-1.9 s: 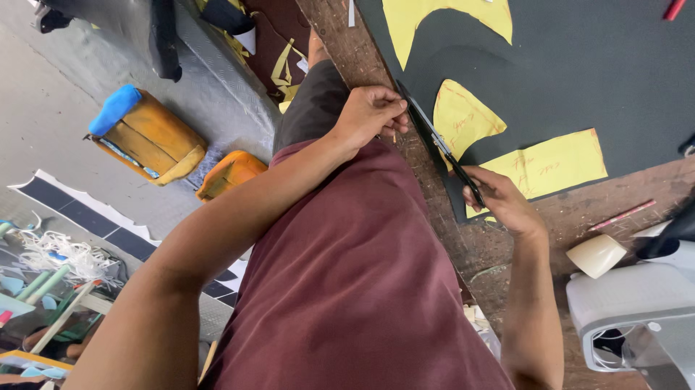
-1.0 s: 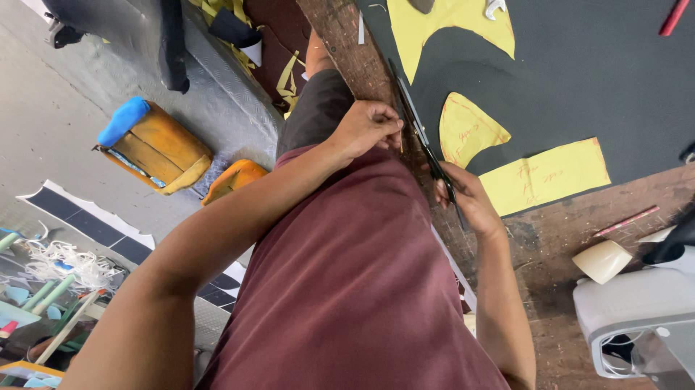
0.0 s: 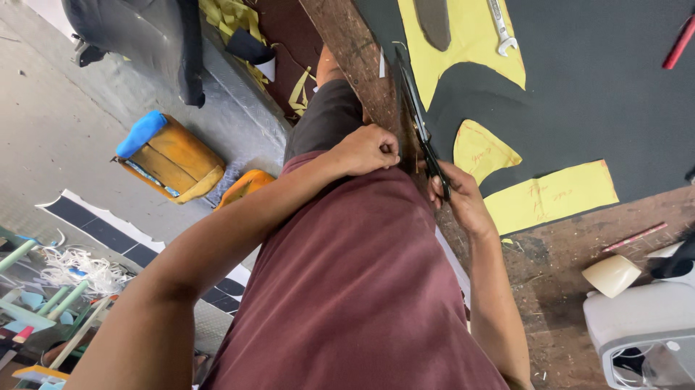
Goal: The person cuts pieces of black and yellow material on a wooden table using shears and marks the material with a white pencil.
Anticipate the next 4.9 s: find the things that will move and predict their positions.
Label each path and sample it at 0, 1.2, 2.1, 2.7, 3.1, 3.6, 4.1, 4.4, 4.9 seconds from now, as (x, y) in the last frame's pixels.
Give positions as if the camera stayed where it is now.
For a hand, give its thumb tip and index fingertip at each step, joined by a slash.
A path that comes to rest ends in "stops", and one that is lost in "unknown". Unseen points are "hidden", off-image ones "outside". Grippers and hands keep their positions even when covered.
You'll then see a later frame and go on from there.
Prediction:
black-handled shears: (421, 130) (425, 102) (411, 81) (410, 60) (404, 35) (402, 7) outside outside outside
black offcut strip: (402, 114) (393, 59) (367, 32) (359, 17) (362, 22) (359, 21) (355, 21) (336, 24) (311, 7)
left hand: (396, 160)/(394, 159) (386, 167)/(383, 168) (357, 38)/(359, 47) (363, 42)/(362, 53) (365, 59)/(362, 70) (355, 74)/(350, 84) (346, 81)/(340, 91) (325, 80)/(321, 90) (300, 69)/(297, 78)
right hand: (430, 176)/(419, 167) (434, 141)/(421, 134) (430, 124)/(417, 117) (428, 105)/(415, 99) (423, 85)/(410, 80) (419, 60)/(405, 55) (391, 40)/(377, 36) (366, 30)/(358, 41) outside/(335, 17)

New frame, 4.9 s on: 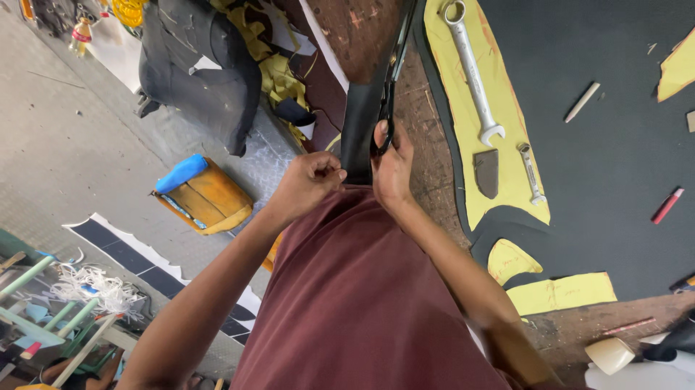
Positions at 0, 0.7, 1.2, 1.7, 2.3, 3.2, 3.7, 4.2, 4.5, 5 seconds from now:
black-handled shears: (390, 76) (405, 46) (516, 157) (541, 238) (565, 234) (607, 216) (613, 207) (613, 190) (619, 179) (618, 147)
black offcut strip: (359, 128) (319, 126) (291, 27) hidden hidden hidden hidden hidden hidden hidden
left hand: (344, 173)/(340, 177) (312, 159)/(310, 160) (297, 71)/(298, 62) (528, 161)/(562, 154) (531, 153)/(578, 142) (544, 147)/(594, 135) (546, 156)/(593, 143) (553, 160)/(593, 146) (558, 165)/(595, 148) (555, 162)/(590, 144)
right hand: (384, 121)/(378, 138) (398, 91)/(382, 80) (499, 201)/(484, 184) (524, 278)/(504, 250) (564, 280)/(535, 255) (606, 254)/(599, 238) (619, 252)/(608, 231) (616, 234)/(606, 216) (624, 222)/(615, 204) (630, 198)/(618, 176)

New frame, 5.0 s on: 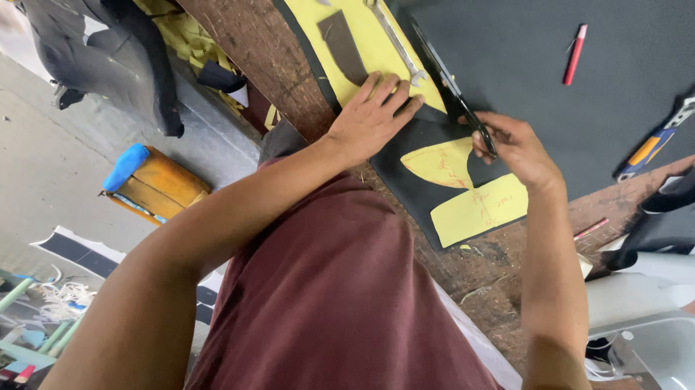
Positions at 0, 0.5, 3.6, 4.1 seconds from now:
black-handled shears: (454, 90) (440, 69) outside outside
left hand: (393, 120)/(418, 93) (389, 114)/(419, 84) outside outside
right hand: (481, 142)/(464, 121) (469, 124)/(449, 105) outside outside

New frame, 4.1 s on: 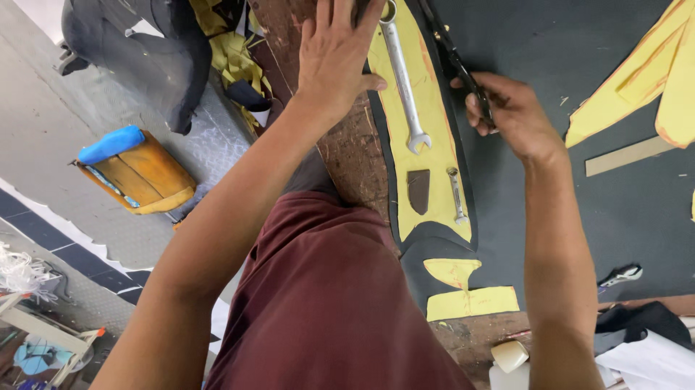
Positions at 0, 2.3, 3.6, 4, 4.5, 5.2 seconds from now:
black-handled shears: (452, 52) (559, 133) (559, 133) (559, 133) (559, 133) hidden
small silver wrench: (457, 196) (457, 196) (506, 103) (472, 254) (525, 267) (543, 263)
flat dark brown blade-shaped weight: (418, 191) (418, 191) (596, 6) (494, 195) (500, 197) (493, 181)
small triangular yellow pattern piece: (453, 272) (453, 272) (453, 272) (453, 272) (453, 272) (538, 216)
rectangular yellow pattern piece: (471, 303) (524, 245) (529, 237) stops
left hand: (376, 86)/outside (592, 133)/(612, 129) (538, 0)/outside (485, 178)/(488, 171) (492, 179)/(510, 177) (465, 177)/(483, 157)
right hand: (469, 98)/(459, 88) (529, 253)/(540, 250) (465, 119)/(485, 107) (448, 254)/(459, 244) (498, 260)/(511, 256) (504, 197)/(516, 197)

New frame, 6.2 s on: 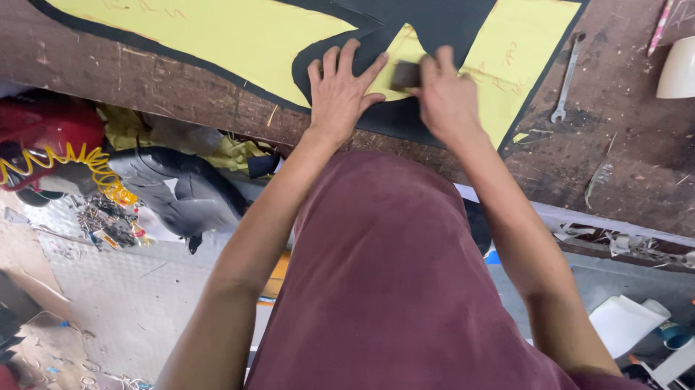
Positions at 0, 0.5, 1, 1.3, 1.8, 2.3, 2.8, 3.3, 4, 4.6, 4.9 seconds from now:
flat dark brown blade-shaped weight: (409, 75) (487, 96) (359, 90) (364, 86) (356, 75) stops
long yellow pattern piece: (212, 30) (212, 30) (212, 30) (212, 30) (212, 30) (212, 30) (212, 30) (212, 30) outside outside outside
small triangular yellow pattern piece: (403, 56) (390, 82) (376, 73) (372, 77) (390, 77) (392, 76) (362, 73) stops
rectangular yellow pattern piece: (513, 65) (513, 65) (513, 65) (513, 65) (513, 65) (489, 77) (467, 61) (490, 60) stops
left hand: (381, 96)/(385, 53) (360, 90)/(383, 58) (309, 110)/(312, 94) (324, 116)/(331, 87) (390, 104)/(396, 59) (390, 108)/(407, 45) (252, 40)/(229, 12) (157, 55)/(105, 24) (170, 17)/outside outside outside
right hand: (419, 89)/(429, 64) (476, 110)/(499, 86) (364, 105)/(373, 76) (382, 99)/(384, 72) (415, 115)/(417, 96) (415, 116)/(423, 116) (443, 100)/(448, 98) (355, 68)/(358, 58) (281, 29)/(282, 18) outside outside

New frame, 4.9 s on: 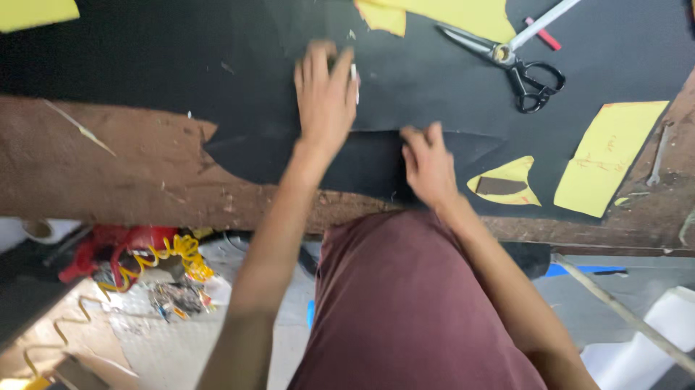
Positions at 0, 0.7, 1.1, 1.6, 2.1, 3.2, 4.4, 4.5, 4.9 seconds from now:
white pencil: (355, 83) (401, 158) (542, 104) (552, 100) (603, 116) (301, 167) (305, 167) (310, 158) (318, 175)
left hand: (358, 77)/(350, 49) (394, 172)/(394, 166) (382, 178)/(356, 138) (383, 167)/(353, 130) (340, 150)/(287, 135) (320, 170)/(274, 143) (322, 168)/(269, 144) (324, 169)/(269, 144) (329, 173)/(269, 142)
right hand: (406, 144)/(405, 124) (406, 169)/(407, 152) (560, 103)/(554, 109) (560, 97)/(562, 98) (527, 124)/(532, 110) (308, 162)/(307, 159) (310, 162)/(315, 160) (316, 153)/(319, 151) (322, 173)/(319, 168)

